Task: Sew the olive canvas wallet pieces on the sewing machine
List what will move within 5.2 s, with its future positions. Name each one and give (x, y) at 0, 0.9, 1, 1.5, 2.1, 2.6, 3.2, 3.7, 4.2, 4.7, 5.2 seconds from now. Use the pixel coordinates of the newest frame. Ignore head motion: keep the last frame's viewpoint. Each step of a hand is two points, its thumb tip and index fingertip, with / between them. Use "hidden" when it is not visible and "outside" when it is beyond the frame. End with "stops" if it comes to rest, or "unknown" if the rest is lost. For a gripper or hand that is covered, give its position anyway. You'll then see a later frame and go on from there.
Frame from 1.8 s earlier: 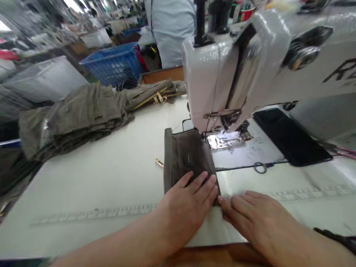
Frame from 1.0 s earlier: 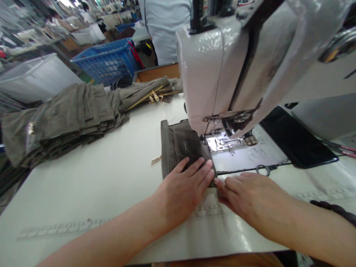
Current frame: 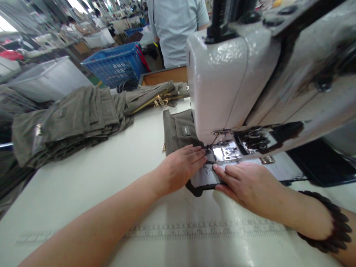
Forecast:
olive canvas wallet piece with zipper: (185, 133) (180, 129) (179, 130) (178, 182) (177, 185) (179, 187) (177, 191) (178, 187) (177, 174) (176, 161) (176, 156)
left hand: (198, 166)/(206, 159) (198, 156)/(205, 152) (198, 159)/(205, 153) (209, 226)/(208, 184) (213, 216)/(213, 186) (216, 217)/(217, 189) (215, 215)/(222, 195) (220, 216)/(226, 196) (214, 195)/(219, 182) (209, 174)/(213, 166) (209, 167)/(211, 163)
right hand: (217, 187)/(214, 168) (216, 185)/(214, 168) (217, 185)/(215, 169) (231, 192)/(223, 186) (233, 189)/(223, 187) (234, 195)/(224, 188) (239, 217)/(232, 211) (240, 224)/(235, 217) (233, 199)/(229, 198) (231, 175)/(223, 174) (234, 166)/(224, 167)

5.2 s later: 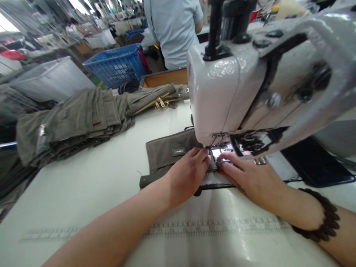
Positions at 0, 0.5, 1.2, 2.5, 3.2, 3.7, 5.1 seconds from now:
olive canvas wallet piece with zipper: (176, 156) (176, 156) (176, 147) (177, 147) (176, 150) (175, 150) (177, 153)
left hand: (208, 167)/(210, 164) (206, 167)/(209, 163) (191, 157)/(209, 153) (212, 168)/(210, 167) (208, 163)/(205, 164) (213, 161)/(210, 161) (206, 173)/(208, 169)
right hand: (232, 166)/(223, 167) (224, 167)/(222, 160) (222, 166)/(222, 165) (226, 165)/(221, 165) (226, 162)/(220, 160) (220, 163)/(224, 165) (229, 167)/(221, 169)

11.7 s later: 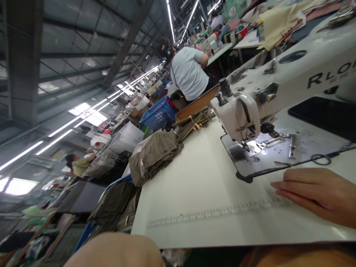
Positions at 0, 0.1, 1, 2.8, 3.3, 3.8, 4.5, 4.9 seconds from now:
olive canvas wallet piece with zipper: (146, 160) (146, 160) (172, 163) (250, 225) (256, 229) (258, 229) (249, 225) (244, 221)
right hand: (285, 194)/(274, 191) (287, 194)/(272, 191) (281, 183)/(239, 194) unknown

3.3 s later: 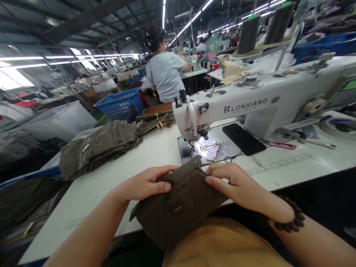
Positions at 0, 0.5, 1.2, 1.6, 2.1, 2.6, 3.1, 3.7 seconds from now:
olive canvas wallet piece with zipper: (179, 204) (180, 204) (175, 202) (173, 200) (172, 197) (173, 195) (173, 196) (170, 189)
left hand: (175, 186)/(185, 175) (187, 177)/(188, 176) (186, 170)/(187, 174) (184, 170)/(183, 175) (180, 168)/(180, 172) (181, 164)/(180, 169) (184, 165)/(184, 169) (181, 154)/(182, 162)
right hand: (205, 180)/(215, 193) (202, 185)/(215, 200) (198, 184)/(209, 199) (196, 182)/(209, 195) (197, 183)/(209, 188) (196, 182)/(201, 173) (199, 184)/(190, 178) (196, 173)/(190, 174)

